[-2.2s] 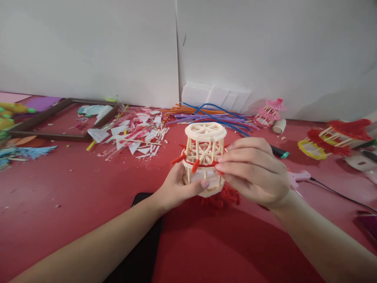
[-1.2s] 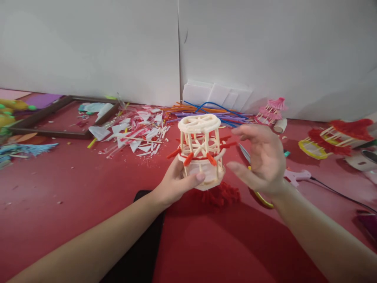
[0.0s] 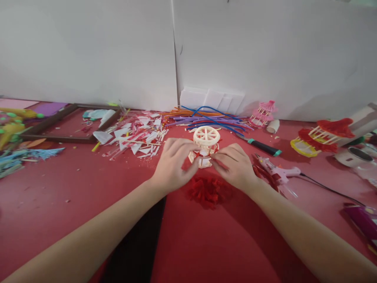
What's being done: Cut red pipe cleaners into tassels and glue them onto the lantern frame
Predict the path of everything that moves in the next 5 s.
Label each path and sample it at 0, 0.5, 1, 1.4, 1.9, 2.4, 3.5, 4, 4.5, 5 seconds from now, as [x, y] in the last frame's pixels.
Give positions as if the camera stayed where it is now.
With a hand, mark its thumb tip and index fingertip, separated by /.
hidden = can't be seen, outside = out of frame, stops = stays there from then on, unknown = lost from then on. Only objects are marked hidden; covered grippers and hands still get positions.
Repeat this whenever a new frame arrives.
left hand: [194, 158]/[200, 149] [209, 156]/[216, 147] [208, 156]/[214, 147] [207, 156]/[212, 147] [208, 155]/[212, 150] [208, 155]/[211, 153] [208, 155]/[210, 155] [207, 155]/[211, 154] [204, 160]/[208, 151] [204, 155]/[205, 159]
right hand: [213, 162]/[210, 160] [218, 163]/[213, 161] [214, 163]/[210, 161] [213, 165]/[210, 164] [215, 164]/[211, 163] [215, 164]/[212, 164] [217, 162]/[210, 165] [216, 165]/[214, 156] [221, 157]/[217, 155] [219, 158]/[216, 157]

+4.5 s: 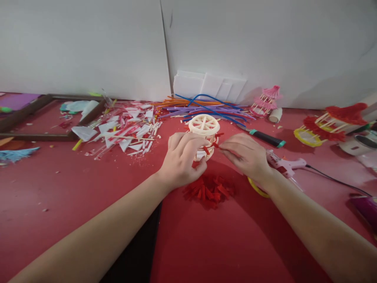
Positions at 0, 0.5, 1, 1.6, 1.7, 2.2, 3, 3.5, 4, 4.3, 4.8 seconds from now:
left hand: [202, 155]/[207, 145] [203, 150]/[204, 154] [207, 150]/[208, 150] [204, 148]/[201, 155] [204, 148]/[201, 155] [208, 150]/[206, 153] [202, 151]/[202, 153] [203, 150]/[200, 157] [201, 150]/[200, 156] [201, 151]/[200, 154] [207, 154]/[190, 125]
right hand: [222, 151]/[218, 149] [220, 152]/[216, 152] [214, 158]/[209, 158] [211, 157]/[209, 157] [211, 158]/[209, 158] [214, 158]/[206, 158] [221, 152]/[215, 150] [222, 151]/[215, 153] [223, 151]/[213, 153] [217, 154]/[214, 152] [213, 145]/[212, 150]

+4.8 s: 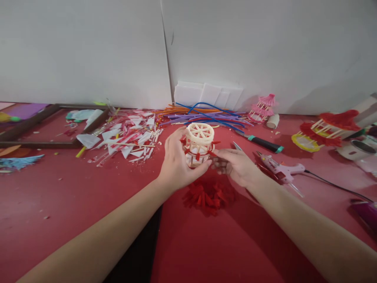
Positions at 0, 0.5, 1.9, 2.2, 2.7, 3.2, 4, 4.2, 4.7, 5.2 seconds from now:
left hand: [207, 160]/[190, 133] [204, 158]/[192, 134] [205, 158]/[193, 134] [204, 159]/[190, 134] [201, 158]/[190, 134] [199, 158]/[190, 133] [187, 155]/[190, 129] [201, 160]/[191, 129] [197, 156]/[190, 130] [204, 154]/[190, 132]
right hand: [212, 151]/[212, 156] [209, 155]/[209, 159] [210, 158]/[208, 158] [210, 158]/[209, 158] [214, 162]/[206, 162] [216, 163]/[206, 160] [217, 158]/[209, 158] [218, 157]/[209, 158] [218, 159]/[211, 158] [210, 154]/[210, 158]

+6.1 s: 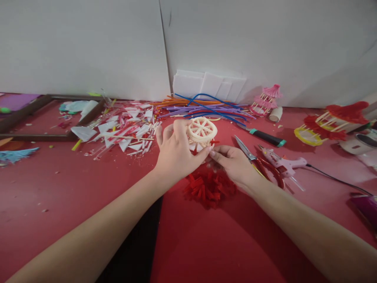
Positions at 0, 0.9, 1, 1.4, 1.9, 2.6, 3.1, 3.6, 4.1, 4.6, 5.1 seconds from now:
cream lantern frame with red pipe cleaner trim: [200, 140] [199, 140] [199, 140] [196, 143] stops
left hand: [208, 150]/[192, 127] [207, 148]/[191, 125] [206, 147]/[191, 124] [193, 146]/[191, 124] [203, 150]/[190, 124] [192, 146]/[194, 123] [198, 149]/[194, 121] [197, 149]/[193, 122] [199, 149]/[192, 122] stops
right hand: [207, 151]/[208, 158] [213, 157]/[213, 157] [217, 152]/[216, 150] [213, 147]/[214, 152] [209, 152]/[210, 156] [215, 146]/[216, 150] [208, 151]/[210, 153] [207, 150]/[209, 153] [206, 151]/[207, 152] [201, 155]/[204, 160] [200, 157]/[200, 161]

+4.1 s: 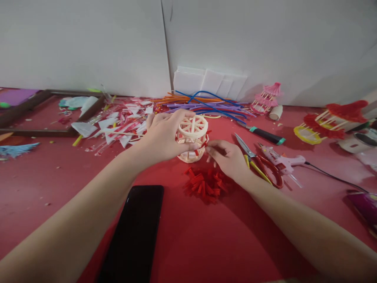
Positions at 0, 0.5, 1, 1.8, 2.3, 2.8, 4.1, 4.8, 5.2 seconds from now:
cream lantern frame with red pipe cleaner trim: [193, 139] [194, 139] [195, 139] [195, 140] [193, 142] [196, 139] [186, 134] [193, 139] [196, 138]
left hand: [199, 146]/[193, 119] [201, 146]/[194, 122] [200, 146]/[195, 123] [201, 146]/[195, 123] [189, 146]/[197, 118] [207, 149]/[208, 145] [179, 153]/[177, 137] [189, 157]/[183, 145] [195, 153]/[183, 143]
right hand: [206, 148]/[206, 149] [201, 151]/[203, 157] [200, 153]/[200, 158] [199, 152]/[202, 161] [220, 136]/[218, 146] [208, 149]/[210, 158] [200, 152]/[201, 157] [201, 151]/[203, 163] [201, 152]/[203, 161]

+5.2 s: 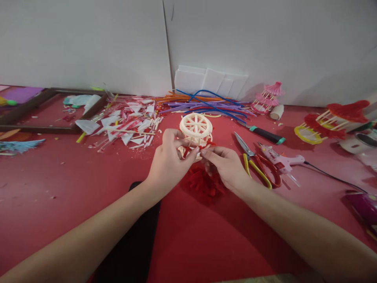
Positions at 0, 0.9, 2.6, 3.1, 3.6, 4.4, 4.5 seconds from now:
left hand: [194, 152]/[182, 141] [198, 151]/[179, 139] [191, 150]/[176, 131] [187, 150]/[182, 138] [192, 153]/[197, 150] [193, 152]/[197, 153] [193, 152]/[198, 154]

